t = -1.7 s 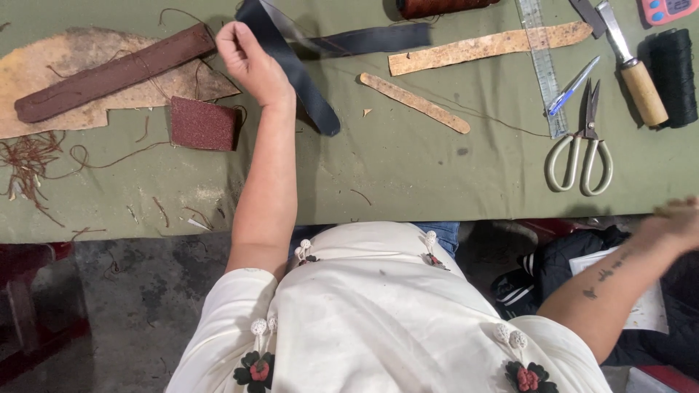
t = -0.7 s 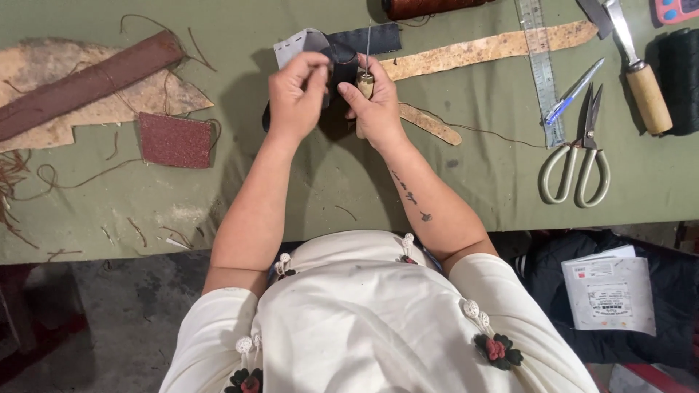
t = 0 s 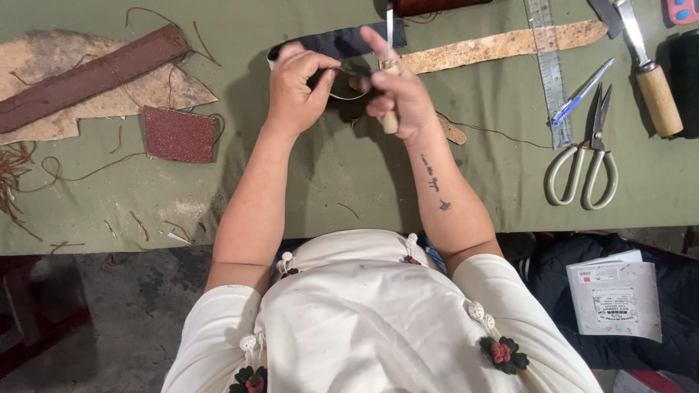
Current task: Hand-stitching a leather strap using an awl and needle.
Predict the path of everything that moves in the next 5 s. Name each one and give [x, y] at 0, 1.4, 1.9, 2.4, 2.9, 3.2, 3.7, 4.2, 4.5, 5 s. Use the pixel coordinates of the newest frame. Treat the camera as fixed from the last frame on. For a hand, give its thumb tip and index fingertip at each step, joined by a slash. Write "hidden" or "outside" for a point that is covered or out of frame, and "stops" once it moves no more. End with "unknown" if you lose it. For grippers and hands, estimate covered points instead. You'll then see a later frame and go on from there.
black leather strap with pale grey underside: [328, 63] [322, 76] [320, 76] [315, 80] [331, 64] [332, 61] [273, 67] [272, 67] [273, 64] [292, 31]
wooden-handled stitching awl: [390, 82] [346, 101] [346, 101] [346, 101] [346, 101] [346, 99] [344, 98] [346, 96] [344, 90] [360, 73]
left hand: [335, 68]/[338, 68] [313, 73]/[322, 71] [310, 65]/[319, 65] [304, 62]/[320, 64] [321, 60]/[322, 66] [322, 58]/[323, 63] [322, 61]/[325, 65] [327, 63]/[329, 66] [335, 61]/[328, 52] [243, 44]/[244, 31]
right hand: [371, 77]/[370, 30] [344, 109]/[333, 78] [344, 110]/[332, 80] [344, 111]/[332, 81] [342, 110]/[333, 78] [341, 104]/[333, 75] [342, 104]/[329, 71] [341, 100]/[330, 67] [342, 91]/[336, 58] [355, 77]/[359, 42]

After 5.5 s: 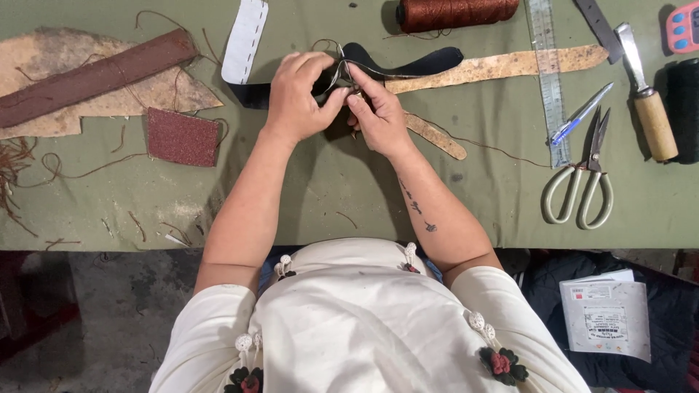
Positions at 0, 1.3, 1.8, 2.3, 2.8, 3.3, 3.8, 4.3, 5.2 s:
black leather strap with pale grey underside: [325, 79] [308, 110] [330, 71] [321, 79] [320, 77] [317, 78] [320, 81] [317, 83] [310, 99]
wooden-handled stitching awl: [355, 93] [341, 112] [353, 111] [348, 105] [346, 103] [344, 103] [338, 106] [343, 106] [343, 117]
left hand: [341, 86]/[334, 64] [316, 60]/[317, 62] [335, 76]/[322, 57] [326, 74]/[325, 63] [328, 68]/[324, 61] [323, 68]/[323, 64] [307, 59]/[311, 65] stops
right hand: [349, 98]/[349, 67] [338, 118]/[330, 94] [347, 105]/[340, 82] [342, 108]/[339, 84] [340, 109]/[340, 83] [337, 110]/[336, 82] [331, 113]/[331, 84] [336, 109]/[330, 83] [343, 101]/[323, 85]

